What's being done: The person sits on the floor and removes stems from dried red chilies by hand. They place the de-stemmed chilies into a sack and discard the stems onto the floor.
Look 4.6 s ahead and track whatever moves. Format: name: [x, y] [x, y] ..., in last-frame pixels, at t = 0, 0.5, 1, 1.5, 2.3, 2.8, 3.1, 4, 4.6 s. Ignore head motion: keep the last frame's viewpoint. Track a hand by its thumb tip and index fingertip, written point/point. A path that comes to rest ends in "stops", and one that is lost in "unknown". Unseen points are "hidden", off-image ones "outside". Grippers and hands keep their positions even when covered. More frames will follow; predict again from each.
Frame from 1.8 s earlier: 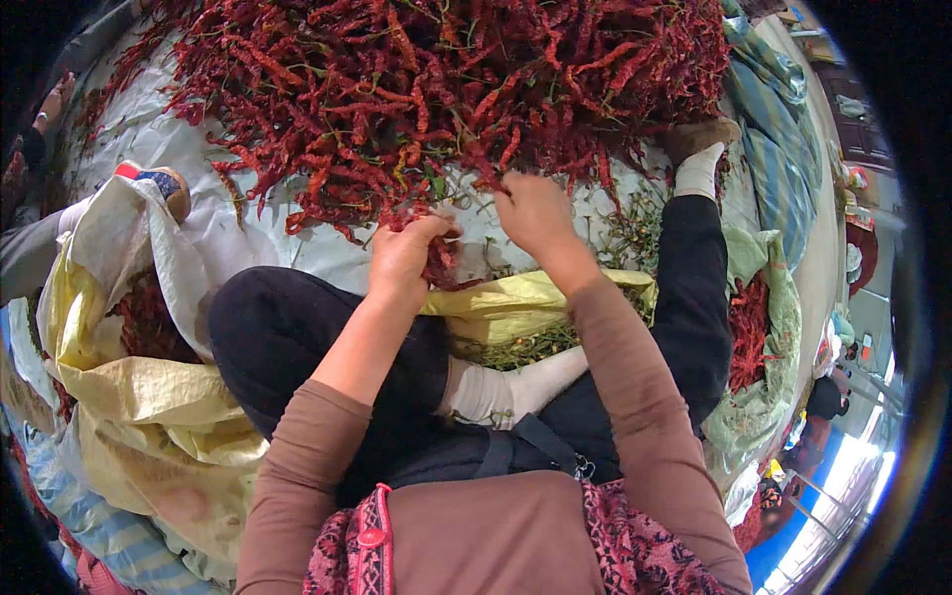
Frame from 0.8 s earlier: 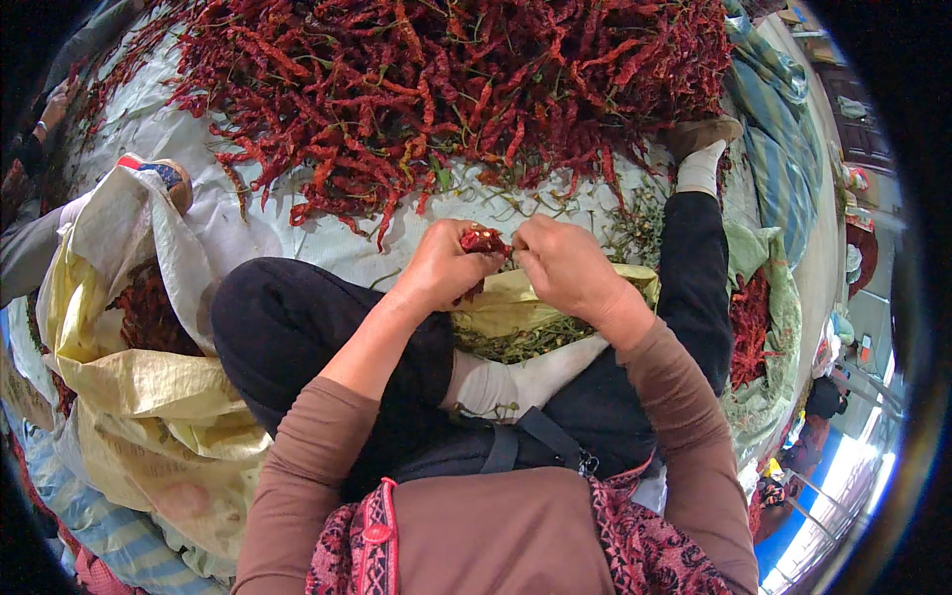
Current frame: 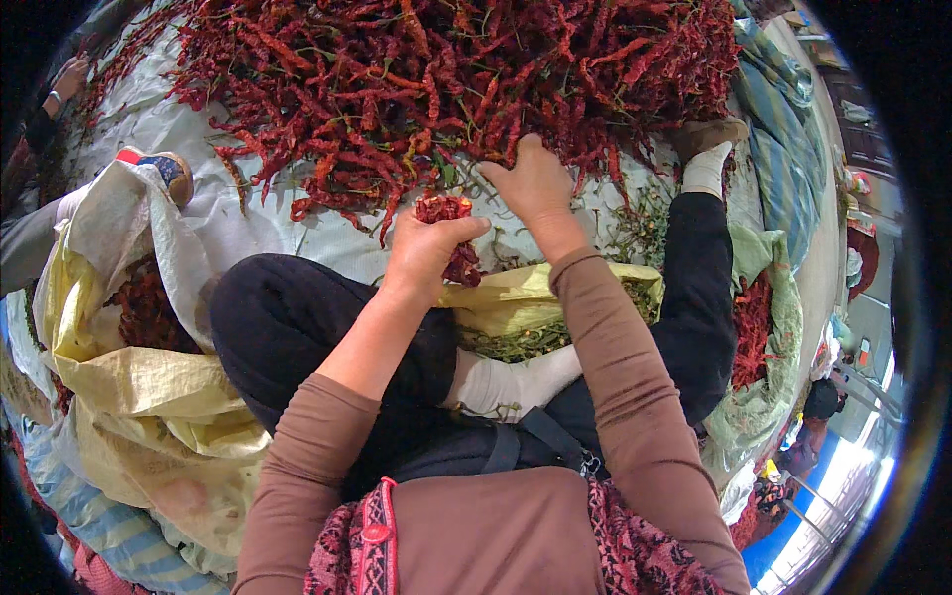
small bunch of dried red chilies: [451, 235] [455, 238] [475, 249] [479, 255] [470, 250] [459, 243] [449, 266] [431, 283] [779, 368]
left hand: [483, 223]/[463, 217] [479, 216]/[479, 207] [493, 230]/[497, 220] [496, 241]/[503, 232] [476, 226]/[487, 202] [480, 226]/[482, 210] [472, 248]/[474, 237] [416, 257]/[426, 242] [776, 329]/[762, 334]
right hand: [500, 163]/[526, 160] [525, 220]/[531, 230] [507, 274]/[499, 271] [519, 212]/[524, 221] [538, 225]/[536, 224] [506, 245]/[518, 245] [508, 277]/[512, 256] [490, 365]/[486, 350] [516, 402]/[515, 395]

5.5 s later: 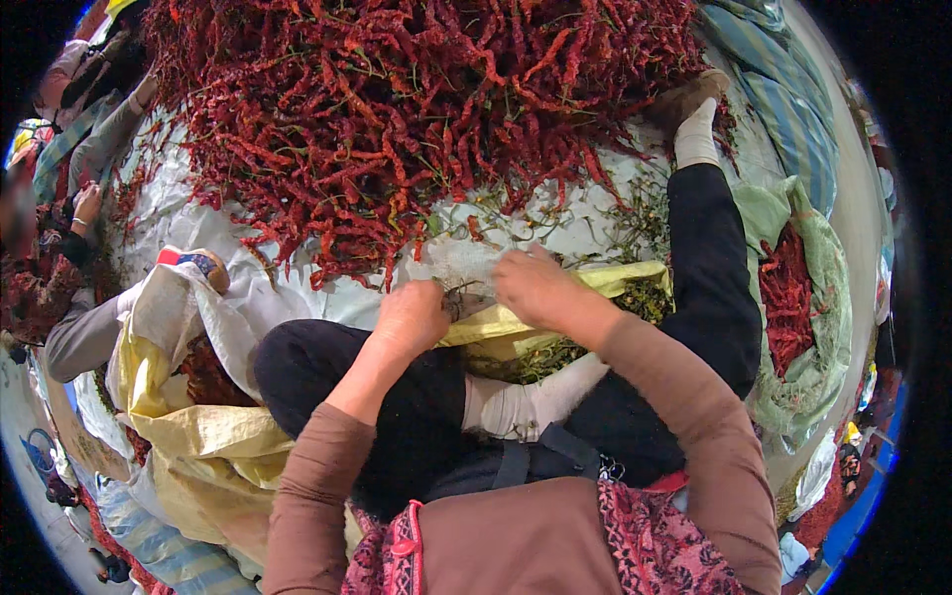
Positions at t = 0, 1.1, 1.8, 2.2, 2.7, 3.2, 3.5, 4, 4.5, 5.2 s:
large clump of dried red chilies: hidden hidden [469, 130] [465, 134] [457, 111] [425, 167] [396, 119] [445, 157] hidden hidden
left hand: [440, 311]/[432, 305] [208, 371]/[193, 359] [384, 169]/[355, 150] [400, 155]/[365, 154] [446, 139]/[421, 148] [411, 248]/[408, 228] [365, 234]/[359, 203] [384, 246]/[381, 230] [446, 219]/[429, 206] [435, 214]/[440, 214]
right hand: [510, 299]/[508, 293] [389, 247]/[379, 222] [565, 134]/[605, 128] [542, 122]/[589, 114] [468, 142]/[501, 143] [450, 235]/[449, 185] [429, 247]/[428, 161] [562, 230]/[550, 201] [456, 202]/[455, 180] [475, 159]/[506, 98]

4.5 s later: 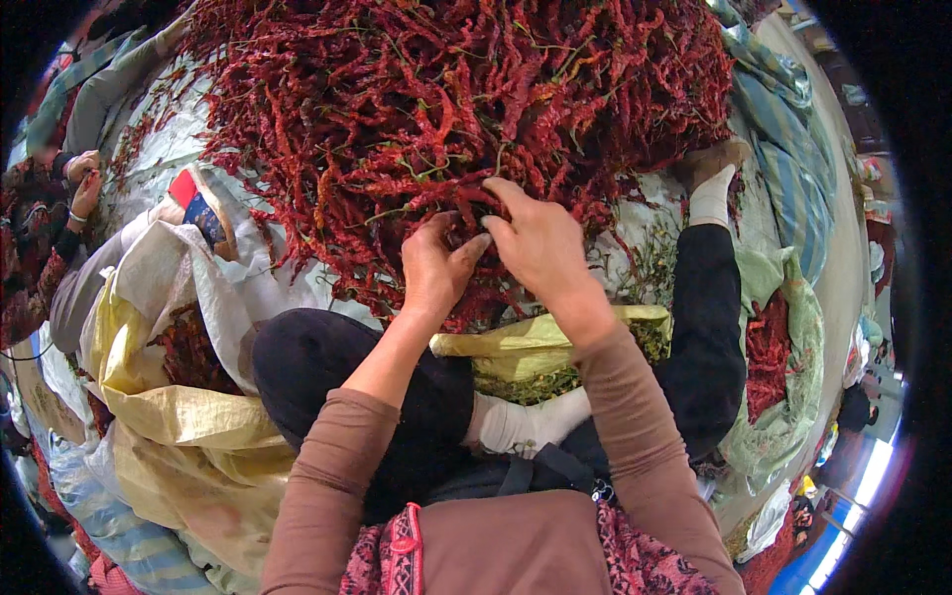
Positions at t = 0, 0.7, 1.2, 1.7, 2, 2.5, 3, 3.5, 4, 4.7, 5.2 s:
handful of long red chilies: [454, 201] [458, 208] [444, 211] [444, 211] [442, 218] [448, 219] [440, 217] [456, 224] [462, 220] [442, 229] [452, 229]
left hand: [476, 235]/[457, 218] [473, 228]/[477, 229] [489, 225]/[483, 203] [464, 224]/[461, 205] [443, 220]/[451, 212] [467, 223]/[466, 209] [443, 222]/[440, 210] [473, 238]/[469, 214] [460, 220]/[454, 204] [455, 222]/[455, 213] [474, 223]/[477, 218]
right hand: [495, 221]/[497, 199] [514, 181]/[555, 129] [478, 259]/[481, 202] [521, 196]/[517, 193] [517, 220]/[520, 220] [493, 238]/[495, 236] [510, 227]/[513, 215] [506, 227]/[501, 230] [604, 253]/[605, 245] [480, 256]/[486, 249] [484, 253]/[477, 252]

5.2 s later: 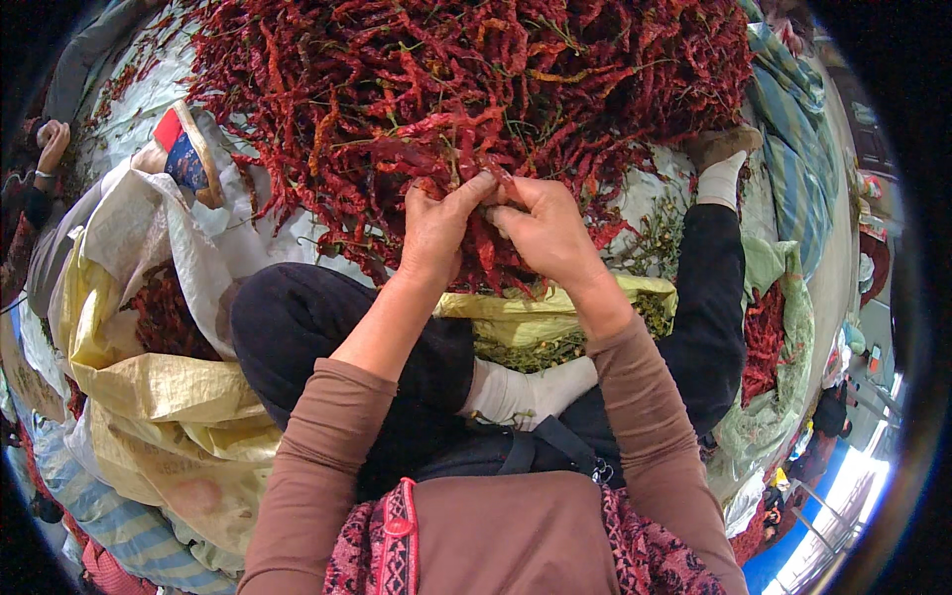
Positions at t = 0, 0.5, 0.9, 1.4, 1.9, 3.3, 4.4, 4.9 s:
handful of long red chilies: [461, 178] [463, 186] [463, 188] [475, 194] [475, 198] [484, 208] [461, 200] [469, 201]
left hand: [486, 173]/[489, 168] [480, 172]/[487, 172] [471, 170]/[470, 167] [480, 168]/[485, 161] [474, 176]/[476, 162] [503, 205]/[506, 187] [471, 178]/[478, 170] [468, 180]/[475, 167]
right hand: [494, 207]/[486, 205] [480, 208]/[482, 218] [434, 393]/[434, 393] [521, 229]/[520, 217] [540, 221]/[539, 217] [551, 161]/[554, 159] [483, 218]/[480, 198] [499, 226]/[506, 231]

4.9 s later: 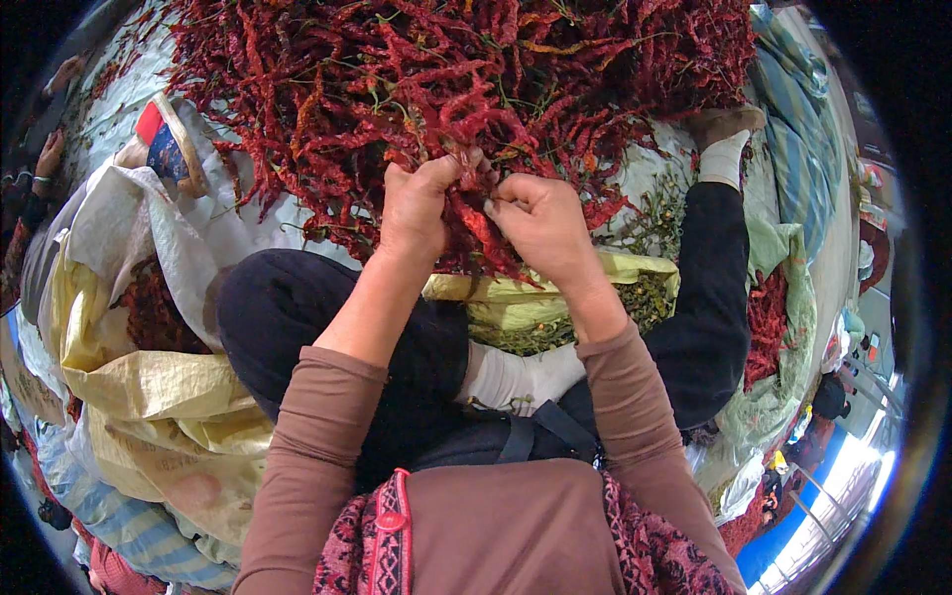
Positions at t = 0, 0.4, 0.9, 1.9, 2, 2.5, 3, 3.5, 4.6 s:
handful of long red chilies: [461, 178] [438, 171] [440, 170] [463, 175] [464, 175] [475, 174] [490, 186] [497, 194] [522, 209]
left hand: [459, 156]/[467, 142] [426, 141]/[432, 138] [436, 148]/[460, 131] [482, 175]/[496, 149] [486, 174]/[499, 150] [491, 172]/[488, 161] [518, 210]/[515, 178] [497, 204]/[486, 184] [526, 239]/[543, 211]
right hand: [493, 204]/[501, 210] [566, 179]/[561, 170] [521, 182]/[520, 165] [513, 197]/[512, 199] [513, 195]/[513, 198] [628, 220]/[628, 215] [530, 182]/[516, 170] [523, 186]/[527, 185] [547, 177]/[542, 166]

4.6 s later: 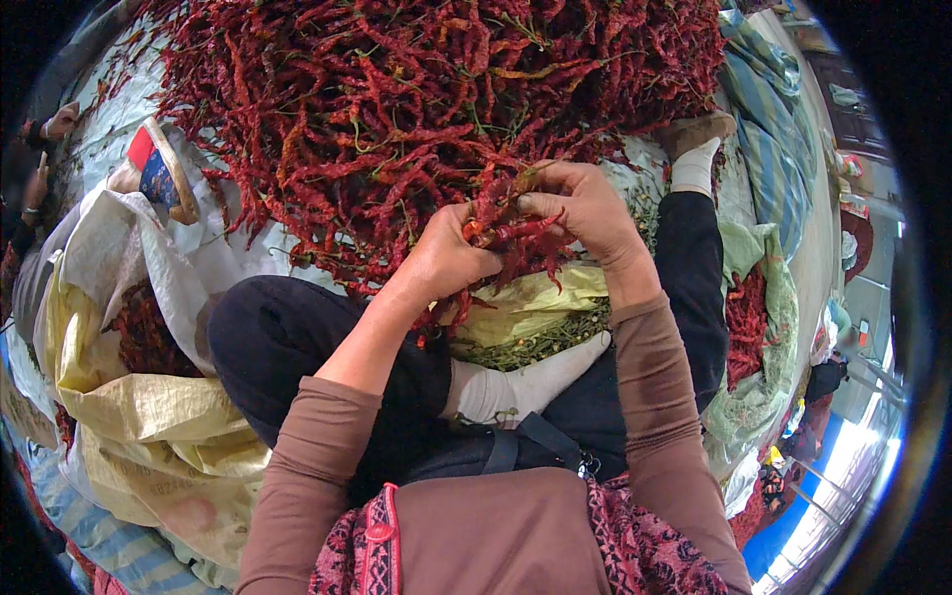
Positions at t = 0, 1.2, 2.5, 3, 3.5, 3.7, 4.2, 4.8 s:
handful of long red chilies: [498, 231] [505, 251] [507, 228] [501, 244] [503, 252] [499, 245] [509, 211] [514, 241]
left hand: [503, 259]/[518, 231] [495, 288]/[514, 268] [496, 251]/[498, 217] [485, 263]/[483, 214] [487, 260]/[480, 233] [480, 257]/[471, 231] [494, 233]/[479, 213] [511, 262]/[519, 217]
right hand: [521, 199]/[516, 188] [551, 234]/[542, 219] [584, 184]/[577, 168] [516, 239]/[510, 236] [520, 241]/[515, 234] [507, 243]/[507, 231] [596, 163]/[605, 143] [528, 225]/[525, 226]

